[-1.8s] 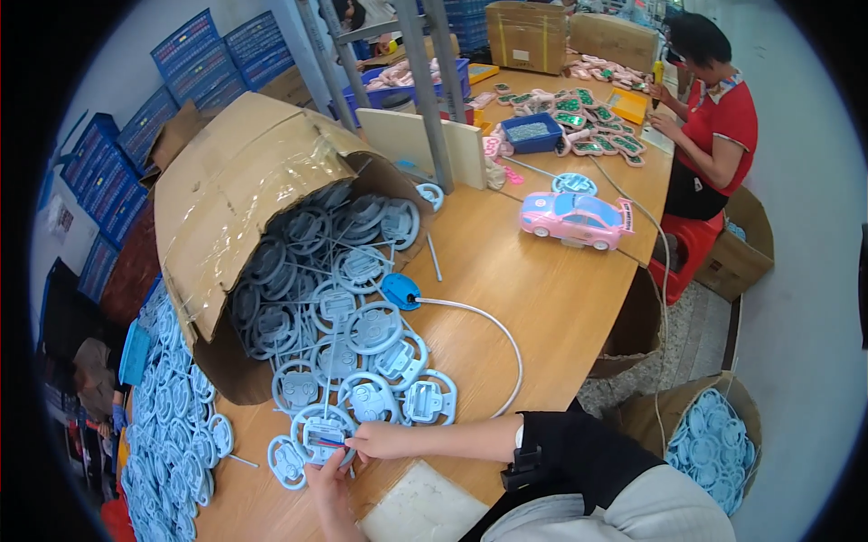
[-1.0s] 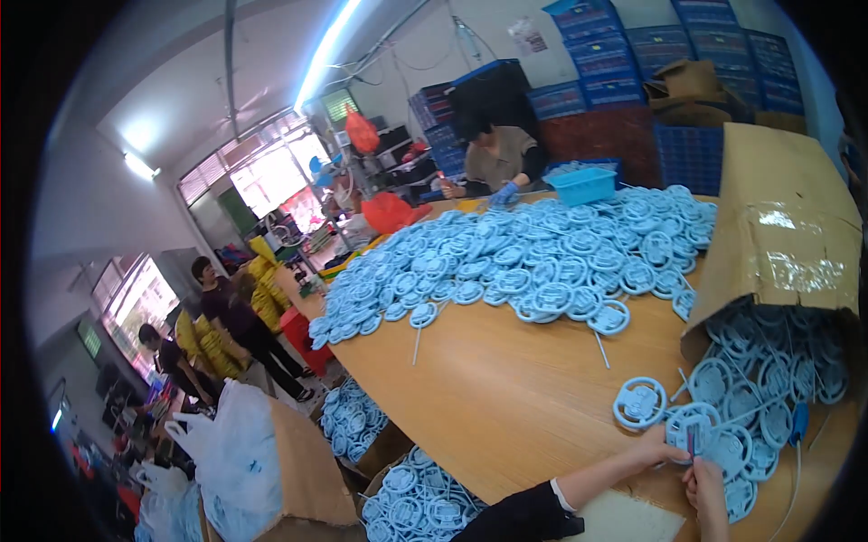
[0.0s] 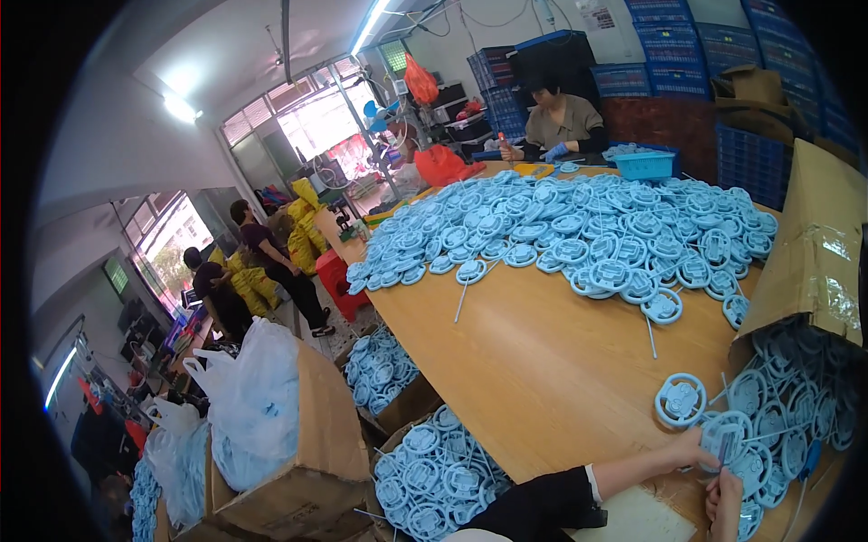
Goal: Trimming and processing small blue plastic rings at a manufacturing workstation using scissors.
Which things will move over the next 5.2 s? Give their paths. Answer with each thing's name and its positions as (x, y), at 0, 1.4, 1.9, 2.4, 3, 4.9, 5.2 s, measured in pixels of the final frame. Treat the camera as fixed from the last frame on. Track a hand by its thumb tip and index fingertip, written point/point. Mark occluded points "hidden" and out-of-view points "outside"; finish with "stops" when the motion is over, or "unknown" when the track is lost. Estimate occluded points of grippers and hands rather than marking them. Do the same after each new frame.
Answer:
light blue toy steering wheel: (726, 440) (659, 408) (592, 303) (615, 283) (615, 283) (615, 283) hidden
light blue toy steering wheel: (679, 400) (679, 400) (679, 400) (679, 400) (667, 399) (704, 446) (708, 461)
thin red and blue hand tool: (723, 454) (705, 460) (700, 463) (701, 455) (697, 462) (699, 460) (708, 477)
left hand: (715, 464)/(724, 446) (650, 432)/(651, 410) (591, 311)/(590, 300) (658, 347)/(646, 325) (653, 419)/(670, 391) (701, 423)/(692, 437) (712, 438)/(704, 442)
right hand: (727, 468)/(715, 483) (716, 474)/(703, 494) (706, 478)/(694, 498) (706, 469)/(694, 489) (701, 474)/(690, 492) (706, 472)/(694, 495) (716, 485)/(703, 509)

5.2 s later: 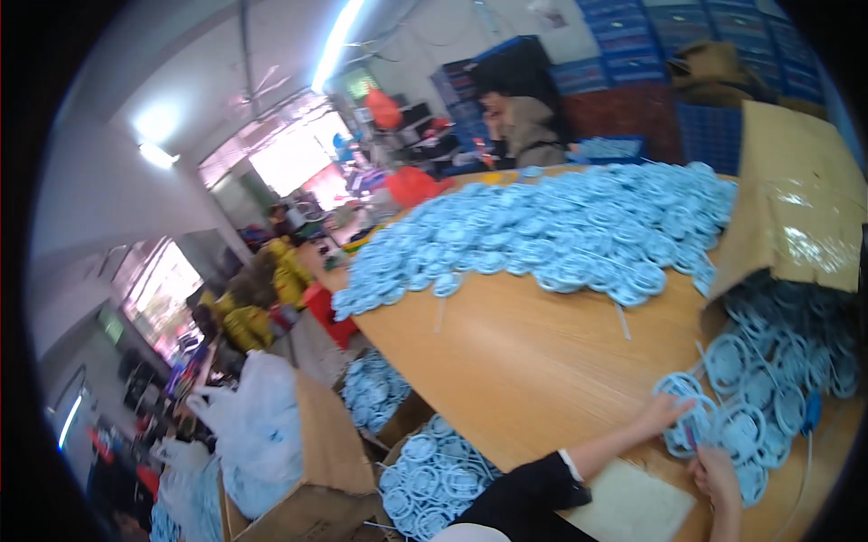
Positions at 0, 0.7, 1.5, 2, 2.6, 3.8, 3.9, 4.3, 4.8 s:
light blue toy steering wheel: (689, 425) (673, 412) (675, 416) (679, 422) (671, 415) (676, 410) (677, 410) (671, 412) (684, 415)
thin red and blue hand tool: (692, 440) (666, 422) (664, 422) (671, 435) (660, 425) (666, 419) (666, 419) (664, 422) (673, 429)
left hand: (689, 403)/(683, 408) (654, 414)/(663, 397) (657, 423)/(665, 405) (658, 429)/(669, 412) (651, 422)/(661, 403) (657, 411)/(663, 394) (659, 410)/(665, 393) (652, 411)/(659, 397) (664, 420)/(672, 404)
right hand: (702, 447)/(694, 472) (671, 431)/(662, 455) (669, 433)/(660, 460) (678, 443)/(669, 467) (667, 432)/(657, 456) (671, 428)/(658, 454) (671, 427)/(659, 451) (668, 432)/(657, 459) (679, 437)/(667, 459)

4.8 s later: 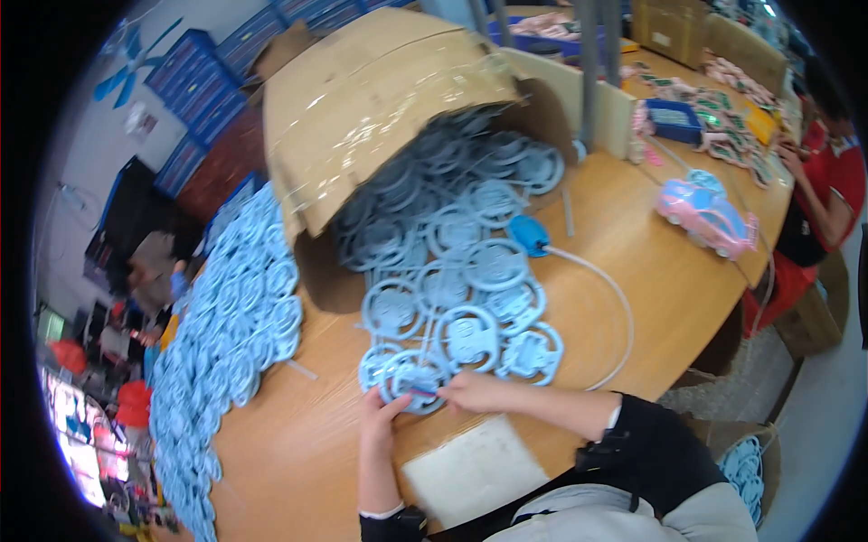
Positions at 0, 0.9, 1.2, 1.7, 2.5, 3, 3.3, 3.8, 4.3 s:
light blue toy steering wheel: (415, 381) (398, 389) (403, 384) stops
thin red and blue hand tool: (426, 393) (408, 397) (412, 393) stops
left hand: (409, 398)/(402, 380) (398, 399)/(388, 384) (396, 402)/(387, 385) (394, 398)/(383, 377) (397, 403)/(382, 376) (400, 405)/(387, 375) (402, 404)/(386, 377) (402, 405)/(383, 374) (402, 395)/(386, 363)

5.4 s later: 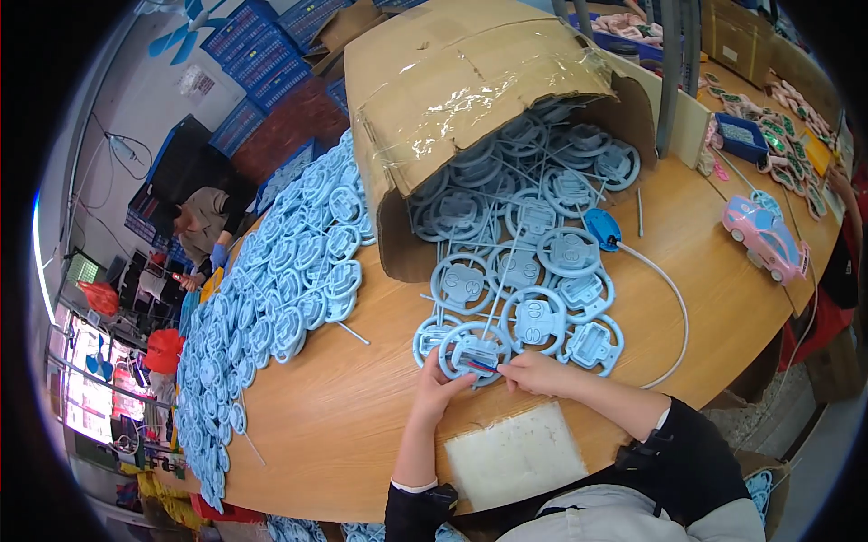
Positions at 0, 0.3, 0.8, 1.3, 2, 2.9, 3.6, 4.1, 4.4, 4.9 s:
light blue toy steering wheel: (475, 354) (483, 353) (482, 357) (480, 357) (492, 354) (487, 359) (487, 360) (487, 354) (455, 339) (349, 324)
left hand: (478, 378)/(459, 345) (485, 380)/(465, 343) (474, 384)/(452, 345) (471, 383)/(455, 349) (487, 363)/(470, 329) (470, 355)/(449, 319) (433, 386)/(415, 352) (424, 384)/(408, 352) (418, 370)/(400, 343) (466, 225)/(461, 219)
right hand: (500, 370)/(515, 392) (505, 370)/(518, 390) (491, 371)/(507, 394) (487, 371)/(503, 393) (488, 365)/(502, 387) (487, 377)/(499, 395) (482, 371)/(498, 394) (484, 369)/(498, 390) (492, 372)/(498, 385) (562, 321)/(557, 340)

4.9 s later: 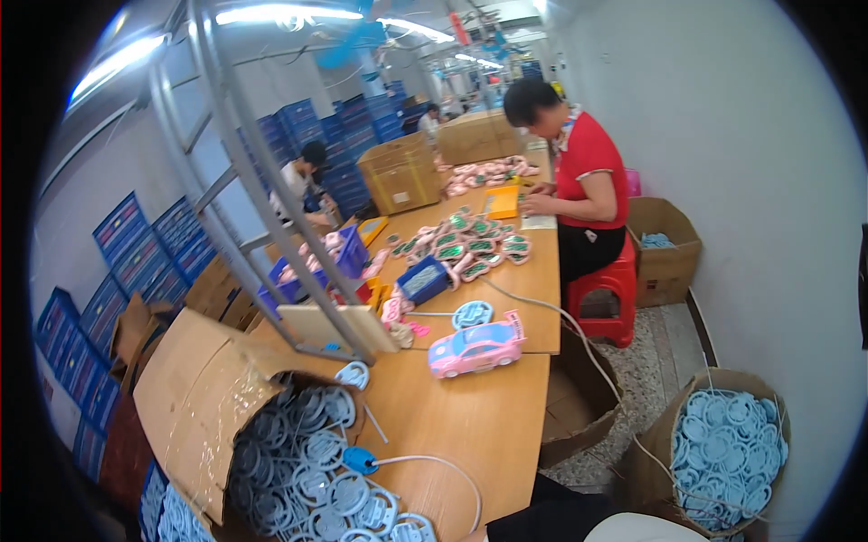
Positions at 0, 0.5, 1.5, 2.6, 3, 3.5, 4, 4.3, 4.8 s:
left hand: (268, 521)/(267, 516) outside outside outside outside outside outside outside outside
right hand: (387, 534)/outside outside outside outside outside stops

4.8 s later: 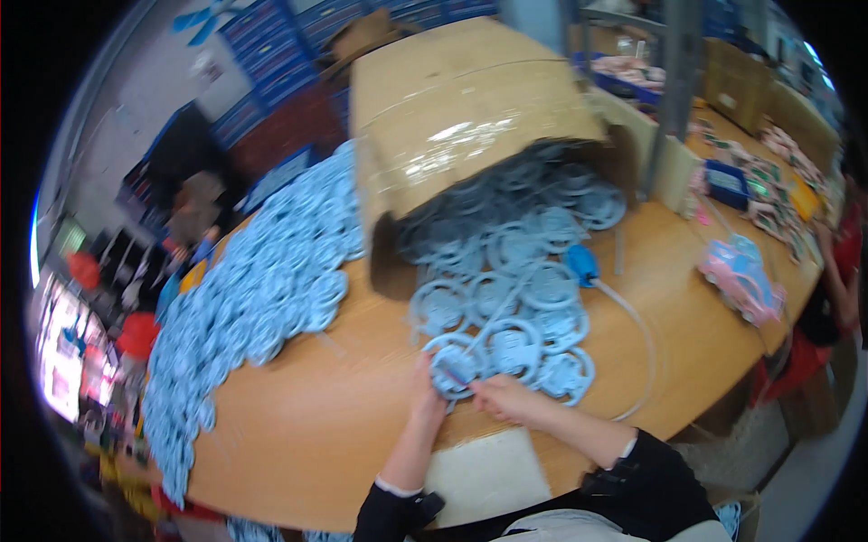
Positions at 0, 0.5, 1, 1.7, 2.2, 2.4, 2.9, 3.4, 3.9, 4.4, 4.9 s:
thin red and blue hand tool: (460, 378) (446, 379) (445, 377) (446, 372) (444, 371) (448, 371) (447, 370) (450, 369) (458, 368) (456, 372) (444, 373)
left hand: (422, 354)/(438, 350) (409, 356)/(427, 352) (419, 361)/(429, 353) (439, 380)/(430, 351) (448, 382)/(431, 350) (450, 381)/(432, 350) (450, 382)/(433, 350) (451, 380)/(432, 348) (462, 379)/(443, 351) (456, 379)/(439, 357) (445, 383)/(429, 353)
right hand: (470, 384)/(478, 408) (458, 382)/(465, 409) (455, 381)/(464, 407) (458, 375)/(465, 403) (455, 374)/(462, 402) (457, 375)/(462, 402) (457, 375)/(463, 402) (460, 374)/(467, 402) (471, 376)/(476, 402) (472, 378)/(477, 402) (455, 378)/(462, 404)

